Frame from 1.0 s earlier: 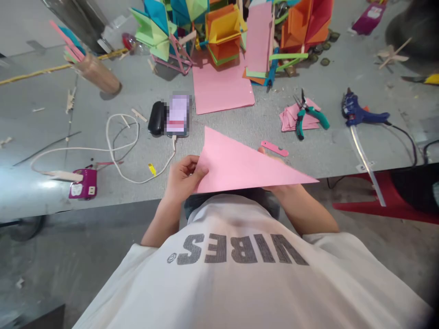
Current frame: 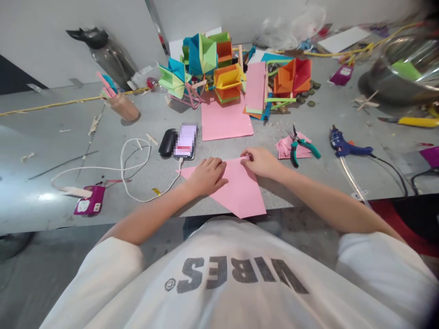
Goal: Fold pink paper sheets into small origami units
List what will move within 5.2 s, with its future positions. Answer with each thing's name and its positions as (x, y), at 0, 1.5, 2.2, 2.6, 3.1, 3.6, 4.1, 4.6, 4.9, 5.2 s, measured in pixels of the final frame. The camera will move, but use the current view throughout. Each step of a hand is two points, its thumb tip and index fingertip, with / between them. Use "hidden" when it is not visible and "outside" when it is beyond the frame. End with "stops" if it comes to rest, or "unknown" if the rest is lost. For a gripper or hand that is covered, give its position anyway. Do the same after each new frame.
pink folded paper sheet: (219, 186) (211, 182) (209, 180) (210, 182) (211, 178) (212, 178) (213, 178) (213, 177) (212, 177) (216, 179)
pink rectangular paper strip: (248, 188) (244, 185) (247, 184) (246, 181) (249, 180) (255, 179) (270, 153) (251, 74) (251, 77) (252, 87)
left hand: (226, 180)/(225, 168) (232, 186)/(225, 160) (233, 190)/(229, 164) (237, 197)/(231, 170) (242, 202)/(235, 174) (245, 210)/(236, 173) (247, 209)/(236, 174) (248, 209)/(237, 174) (249, 209)/(237, 175) (233, 214)/(228, 189)
right hand: (242, 161)/(239, 159) (246, 168)/(244, 169) (249, 179)/(249, 181) (252, 188)/(249, 180) (253, 195)/(251, 186) (259, 196)/(258, 186) (273, 156)/(268, 144) (238, 91)/(242, 84) (237, 85)/(243, 82) (242, 137)/(236, 132)

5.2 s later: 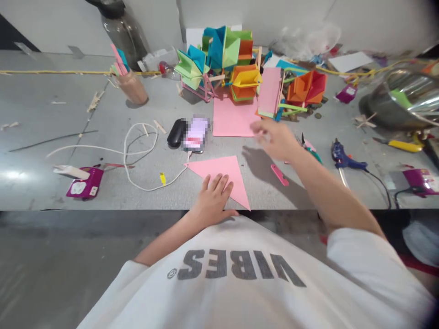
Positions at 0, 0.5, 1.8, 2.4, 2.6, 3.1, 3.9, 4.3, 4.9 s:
pink folded paper sheet: (223, 175) (231, 179) (229, 180) (245, 181) (247, 144) (242, 142) (245, 153) (251, 152) (241, 129)
left hand: (237, 211)/(234, 186) (224, 174)/(216, 182) (246, 197)/(206, 161) (233, 196)/(222, 153) (224, 154)/(212, 129) (211, 152)/(216, 152) (219, 159)/(223, 156) (222, 170)/(227, 168) (210, 142)/(209, 150)
right hand: (256, 136)/(249, 131) (250, 207)/(249, 191) (242, 193)/(258, 199) (250, 184)/(252, 177) (256, 142)/(256, 137) (260, 140)/(264, 135) (262, 146)/(258, 144) (261, 144)/(261, 139) (264, 145)/(263, 147)

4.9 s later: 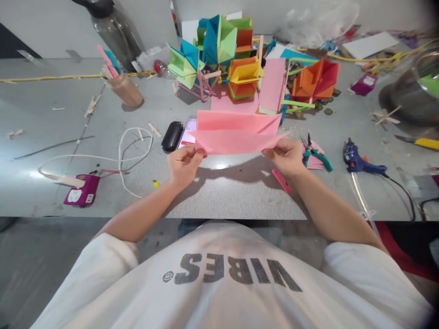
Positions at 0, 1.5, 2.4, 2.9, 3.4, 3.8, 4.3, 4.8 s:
pink folded paper sheet: (237, 133) (228, 163) (245, 199) (244, 203) (229, 172) (237, 171) (221, 199) (223, 199)
left hand: (203, 150)/(203, 157) (211, 154)/(205, 161) (228, 169)/(225, 171) (230, 170)/(225, 175) (211, 149)/(204, 155) (214, 169)/(212, 156) (232, 179)/(226, 187) (232, 178)/(221, 189)
right hand: (263, 151)/(263, 152) (253, 166)/(249, 152) (231, 177)/(235, 180) (228, 177)/(232, 180) (245, 176)/(248, 174) (249, 163)/(250, 144) (233, 178)/(235, 173) (234, 173)/(245, 179)

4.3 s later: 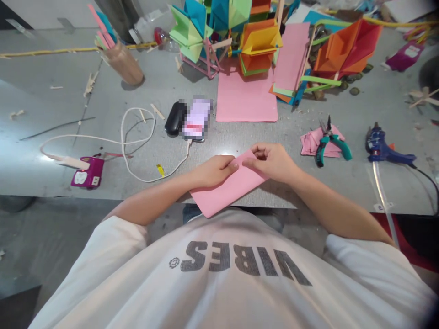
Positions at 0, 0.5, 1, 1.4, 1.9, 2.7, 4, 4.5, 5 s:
pink folded paper sheet: (228, 186) (230, 186) (231, 185) (230, 175) (226, 176) (233, 178) (231, 181) stops
left hand: (240, 165)/(233, 173) (240, 164)/(227, 175) (240, 164)/(227, 174) (235, 153)/(222, 166) (236, 154)/(227, 164) (238, 147)/(234, 155) (234, 145)/(226, 157) stops
right hand: (241, 163)/(244, 159) (243, 159)/(254, 165) (242, 159)/(252, 164) (247, 152)/(255, 160) (245, 152)/(255, 160) (241, 151)/(249, 159) (244, 148)/(249, 158) stops

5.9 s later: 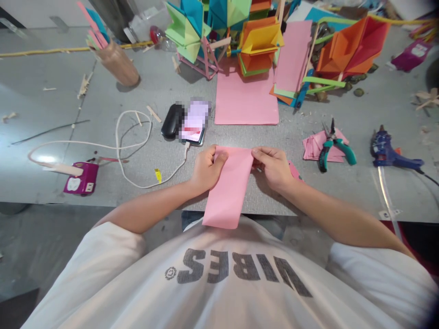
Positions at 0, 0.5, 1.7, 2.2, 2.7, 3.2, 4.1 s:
pink folded paper sheet: (228, 186) (228, 187) (232, 173) stops
left hand: (228, 150)/(222, 160) (229, 148)/(220, 160) (230, 150)/(226, 157) (231, 152)/(231, 155) stops
right hand: (247, 150)/(252, 161) (246, 148)/(256, 167) (244, 148)/(257, 166) (240, 154)/(247, 164) (242, 152)/(250, 161) (241, 154)/(251, 162) (254, 142)/(259, 160)

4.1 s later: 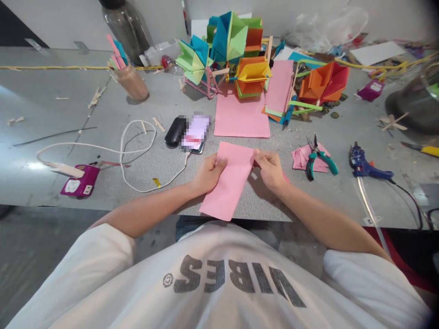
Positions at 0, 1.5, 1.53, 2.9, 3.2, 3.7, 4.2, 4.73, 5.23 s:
pink folded paper sheet: (229, 180) (229, 161) (229, 160) (225, 151) (216, 141) (213, 135) (224, 146) (235, 175) (233, 186)
left hand: (230, 157)/(228, 165) (226, 151)/(224, 155) (227, 152)/(225, 156) (220, 148)/(220, 152) (211, 141)/(213, 145) (205, 138)/(208, 139) (217, 143)/(217, 149) (225, 154)/(229, 152) (234, 164)/(232, 162)
right hand: (249, 150)/(254, 167) (237, 160)/(248, 172) (238, 159)/(248, 172) (236, 162)/(247, 174) (235, 166)/(238, 170) (236, 165)/(238, 172) (231, 166)/(236, 165) (242, 169)/(233, 173) (241, 151)/(243, 159)

